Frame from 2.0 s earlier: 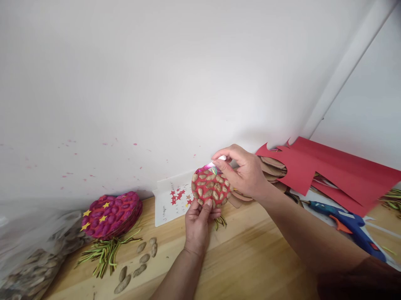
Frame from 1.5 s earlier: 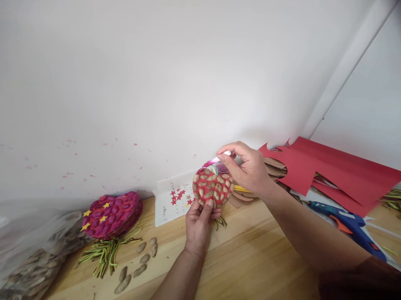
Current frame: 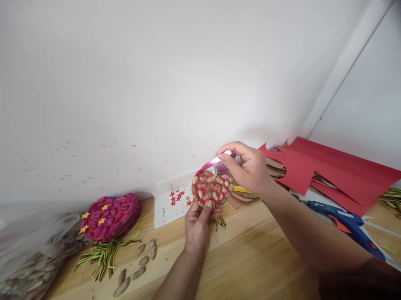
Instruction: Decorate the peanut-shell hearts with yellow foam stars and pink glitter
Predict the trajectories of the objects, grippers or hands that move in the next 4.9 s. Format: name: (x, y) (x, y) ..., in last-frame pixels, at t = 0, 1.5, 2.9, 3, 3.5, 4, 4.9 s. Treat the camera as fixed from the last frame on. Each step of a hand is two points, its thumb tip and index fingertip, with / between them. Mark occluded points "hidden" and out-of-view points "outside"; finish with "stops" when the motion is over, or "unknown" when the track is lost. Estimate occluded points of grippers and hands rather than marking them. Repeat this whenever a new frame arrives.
white and pink toothbrush: (217, 160) (216, 162) (208, 169) (208, 170) (208, 170) (209, 170) (212, 166)
right hand: (221, 154)/(219, 156) (219, 157)/(217, 159) (209, 169)/(207, 171) (208, 170)/(206, 171) (210, 169)/(207, 171) (211, 168)/(208, 170) (213, 165)/(211, 168)

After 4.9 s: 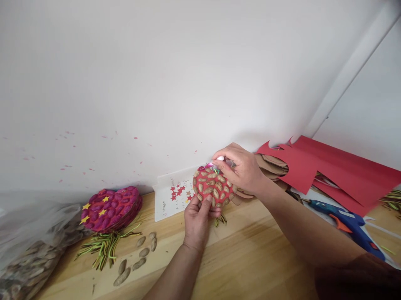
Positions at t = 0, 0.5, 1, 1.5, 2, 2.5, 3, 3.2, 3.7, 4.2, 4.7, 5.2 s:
white and pink toothbrush: (215, 162) (214, 162) (214, 162) (215, 161) (217, 160) (219, 157) (221, 155) (220, 157) (221, 156) stops
right hand: (216, 161)/(214, 163) (215, 161)/(213, 164) (214, 161)/(212, 164) (216, 160)/(214, 162) (218, 158)/(216, 160) (222, 153)/(220, 155) (224, 151)/(222, 154) (222, 153)/(220, 156) (225, 151)/(223, 153) (226, 148)/(225, 151) (227, 149)/(225, 151) (226, 152)/(224, 155)

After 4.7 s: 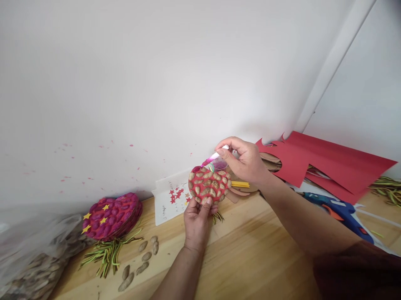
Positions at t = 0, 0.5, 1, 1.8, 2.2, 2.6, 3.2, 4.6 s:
white and pink toothbrush: (216, 155) (215, 157) (215, 161) stops
right hand: (218, 149)/(217, 152) (217, 153)/(216, 155) (215, 159)/(213, 162) (213, 162)/(211, 165) (212, 163)/(213, 168) (212, 164)/(212, 167) (212, 164)/(211, 166) (213, 160)/(212, 163)

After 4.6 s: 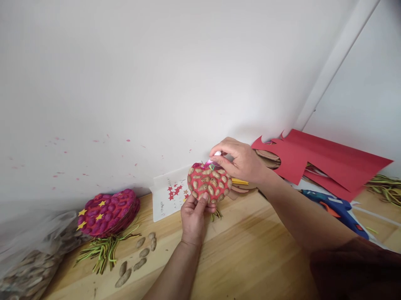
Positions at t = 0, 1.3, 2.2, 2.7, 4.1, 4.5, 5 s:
white and pink toothbrush: (213, 158) (216, 153) (216, 154) (218, 150) stops
right hand: (213, 157)/(212, 160) (218, 146)/(217, 149) (217, 149)/(215, 152) (220, 143)/(219, 147) (220, 144)/(220, 147) (219, 146)/(218, 149) (220, 148)/(218, 150)

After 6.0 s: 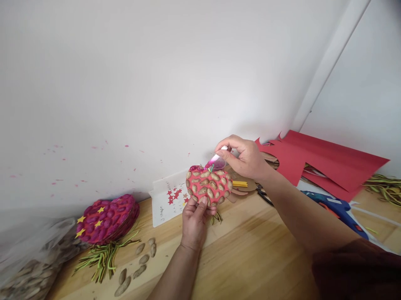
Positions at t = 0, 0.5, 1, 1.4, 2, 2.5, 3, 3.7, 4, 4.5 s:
red peanut-shell heart: (209, 187) (209, 185) (202, 187) (196, 186) (198, 188) (202, 188) stops
white and pink toothbrush: (217, 156) (214, 157) (208, 163) (202, 171) (206, 182) (218, 182) (218, 189) (217, 185) stops
right hand: (218, 151)/(217, 153) (217, 152)/(215, 154) (213, 159)/(211, 160) (207, 171)/(204, 169) (215, 184)/(209, 183) (226, 187)/(221, 182) (224, 194)/(216, 187) (225, 191)/(218, 186) stops

